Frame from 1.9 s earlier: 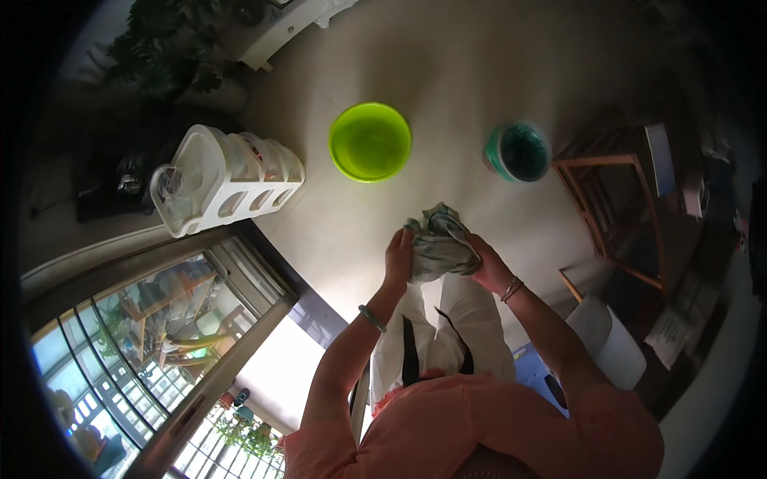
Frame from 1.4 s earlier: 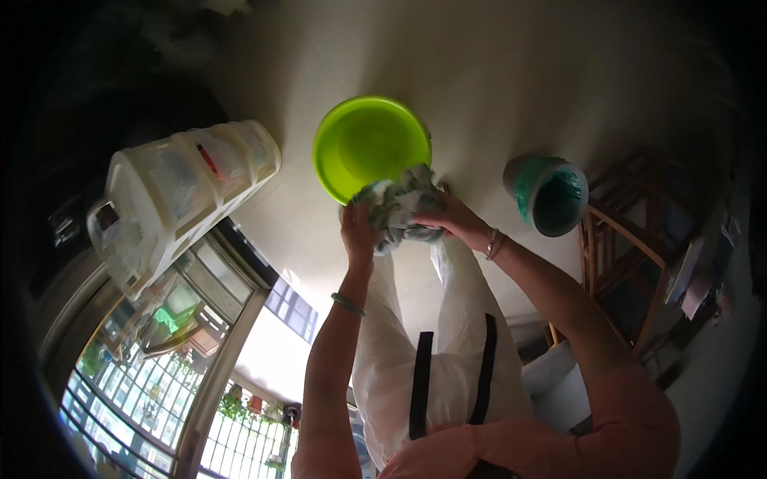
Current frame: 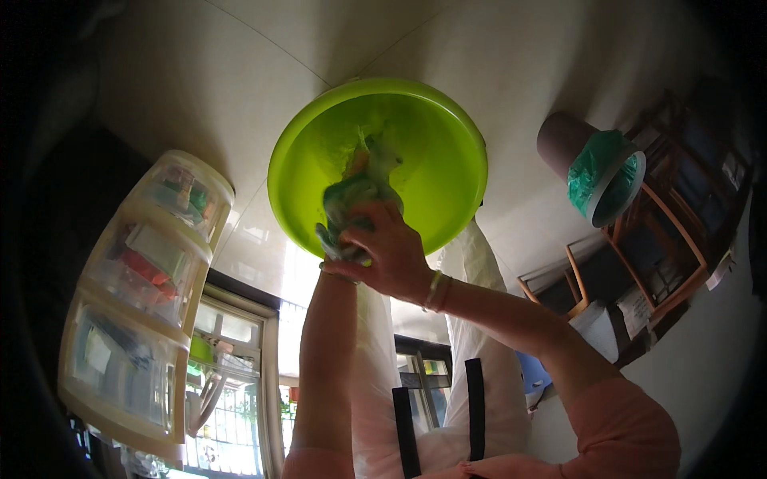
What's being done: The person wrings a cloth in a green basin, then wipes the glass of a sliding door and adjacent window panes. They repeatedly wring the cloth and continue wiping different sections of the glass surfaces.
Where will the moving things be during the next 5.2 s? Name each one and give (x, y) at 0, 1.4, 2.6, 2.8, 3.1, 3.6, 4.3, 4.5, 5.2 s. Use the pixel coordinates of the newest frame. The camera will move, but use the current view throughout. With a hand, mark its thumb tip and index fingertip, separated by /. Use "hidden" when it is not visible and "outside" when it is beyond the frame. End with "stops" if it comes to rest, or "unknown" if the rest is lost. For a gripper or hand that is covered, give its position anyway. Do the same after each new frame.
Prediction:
white cloth with teal pattern: (360, 201) (384, 185) (406, 220) (396, 213) (382, 220) (396, 229) (403, 263) (407, 265) hidden
left hand: (345, 178)/(368, 168) (367, 185)/(374, 177) (381, 205)/(418, 205) (352, 199)/(394, 198) (353, 202)/(378, 191) (406, 223)/(396, 207) (448, 309)/(451, 306) (452, 300)/(454, 298) (435, 251)/(444, 242)
right hand: (336, 261)/(348, 236) (407, 170)/(414, 142) (425, 130)/(376, 141) (401, 170)/(399, 167) (390, 197)/(394, 187) (398, 182)/(384, 196) (357, 241)/(351, 258) (356, 241)/(347, 255) (361, 210)/(355, 211)

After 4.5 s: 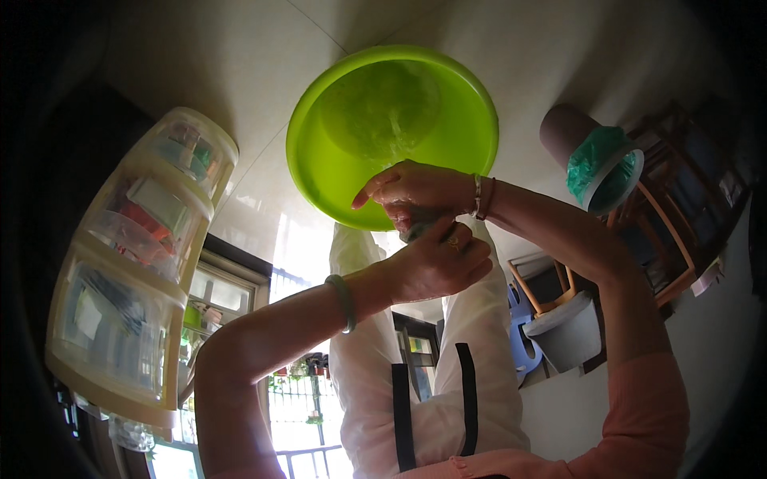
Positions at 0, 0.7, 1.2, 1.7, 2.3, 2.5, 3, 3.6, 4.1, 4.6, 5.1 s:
white cloth with teal pattern: (419, 224) hidden hidden (414, 198) (433, 317) (459, 370) (525, 455) (493, 470) (441, 462) (418, 456) (420, 475)
left hand: (460, 262)/(463, 260) (440, 220)/(449, 211) (434, 213)/(444, 206) (379, 193)/(396, 194) (398, 334)/(402, 307) (458, 392)/(453, 361) outside/(541, 458) outside (462, 457)/(472, 448) (436, 452)/(434, 444) (433, 461)/(441, 458)
right hand: (372, 197)/(361, 211) (374, 170)/(367, 172) (368, 157)/(364, 153) (451, 136)/(439, 124) (456, 327)/(487, 270) (471, 370)/(504, 326) (511, 446)/(530, 430) (480, 469)/(498, 455) (438, 471)/(437, 460) (401, 466)/(403, 462) outside

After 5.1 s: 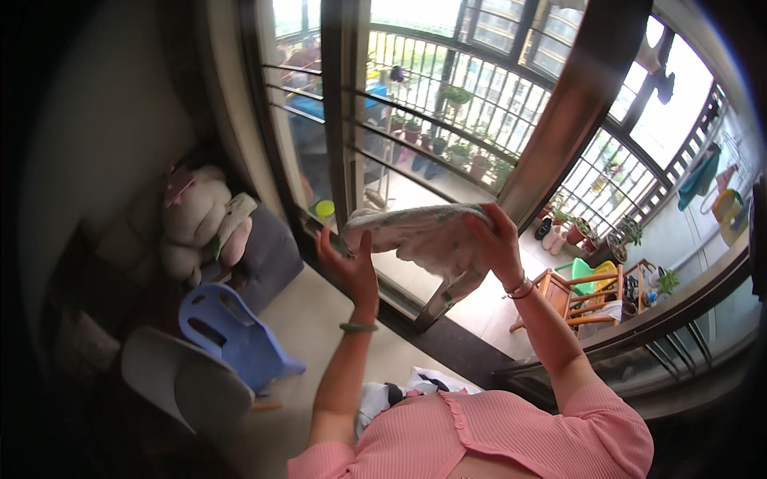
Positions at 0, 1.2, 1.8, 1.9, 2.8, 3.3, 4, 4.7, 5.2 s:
white cloth with teal pattern: (425, 239) (534, 226) (461, 167) (456, 166) (437, 184) outside (449, 87) (421, 103) outside
left hand: (373, 242)/(345, 230) (549, 195)/(556, 175) (548, 180)/(555, 174) (549, 186)/(560, 176) (536, 160)/(530, 182) (528, 162)/(515, 176) (498, 134)/(538, 137) (469, 124)/(493, 102) (473, 134)/(489, 112)
right hand: (463, 224)/(463, 216) (523, 211)/(514, 198) (482, 194)/(464, 180) (476, 194)/(460, 182) (474, 210)/(458, 203) (535, 3)/outside (472, 113)/(465, 79) (443, 132)/(437, 92) outside

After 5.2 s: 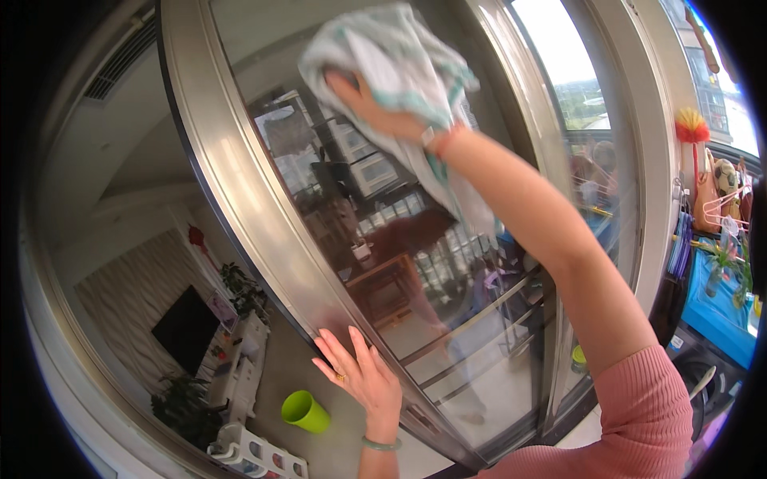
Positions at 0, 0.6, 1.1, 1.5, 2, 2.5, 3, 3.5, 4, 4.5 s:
white cloth with teal pattern: (395, 78) (490, 313) (446, 69) (528, 329) (454, 118) (487, 259) (384, 134) (477, 105) (508, 351) (476, 240)
left hand: (374, 348)/(348, 327) (388, 335)/(355, 315) (380, 343)/(351, 325) (377, 338)/(342, 320) (393, 347)/(364, 324) (490, 283)/(496, 247) (362, 129)/(362, 91) (479, 120)/(472, 79) (506, 397)/(514, 356) (495, 157)/(483, 121)
right hand: (331, 80)/(340, 51) (462, 340)/(461, 302) (376, 50)/(393, 31) (491, 327)/(496, 317) (394, 120)/(396, 114) (438, 281)/(428, 254) (332, 182)/(315, 161) (412, 129)/(417, 104) (476, 379)/(480, 344) (426, 191)/(439, 139)

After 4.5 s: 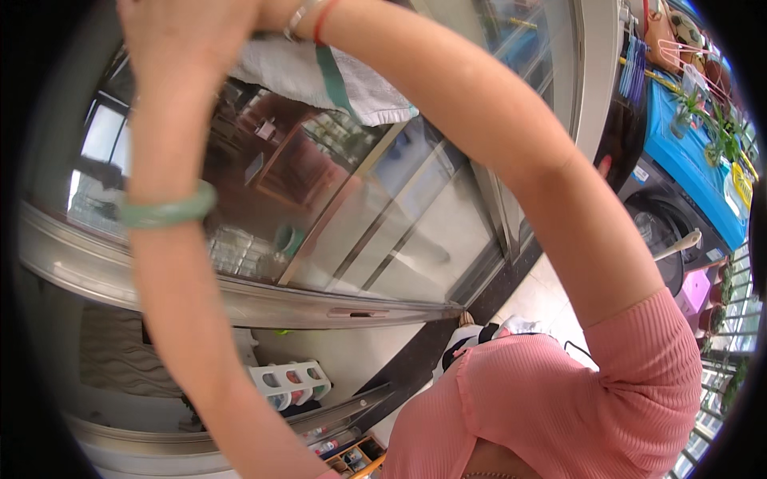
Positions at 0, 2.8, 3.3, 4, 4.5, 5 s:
white cloth with teal pattern: (318, 74) (394, 162) (479, 187) (428, 246) (420, 110) (483, 218)
right hand: (220, 48)/outside (333, 114)/(316, 80) (436, 215)/(438, 194) (379, 285)/(375, 259) (360, 174)/(365, 164) (453, 243)/(455, 233)

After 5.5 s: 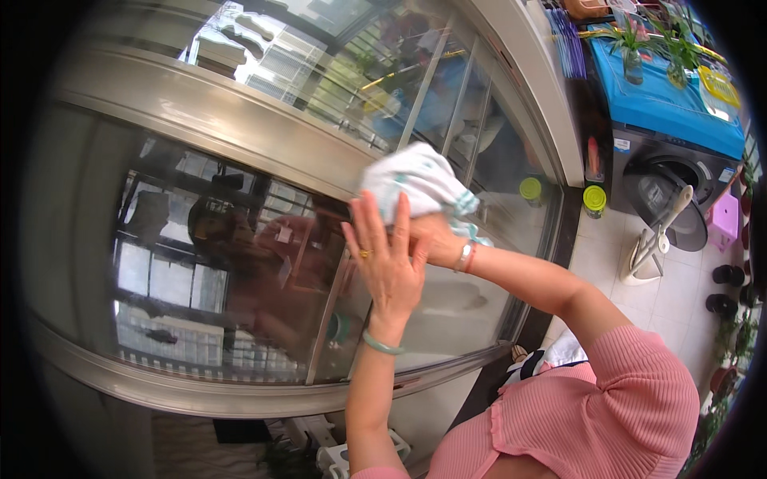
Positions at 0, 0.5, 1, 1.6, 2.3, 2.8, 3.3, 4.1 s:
white cloth with teal pattern: (417, 186) (387, 126) (480, 185) outside (371, 49) outside (434, 77) (291, 14)
left hand: (428, 235)/(400, 196) (424, 178)/(409, 137) (489, 235)/(478, 196) (346, 37)/(298, 2) (426, 85)/(397, 43) (381, 21)/outside (473, 70)/(455, 45) outside
right hand: (387, 244)/(382, 227) (357, 176)/(351, 148) (452, 217)/(450, 205) (206, 7)/outside (361, 97)/(344, 84) outside (415, 117)/(406, 88) (315, 65)/(276, 53)

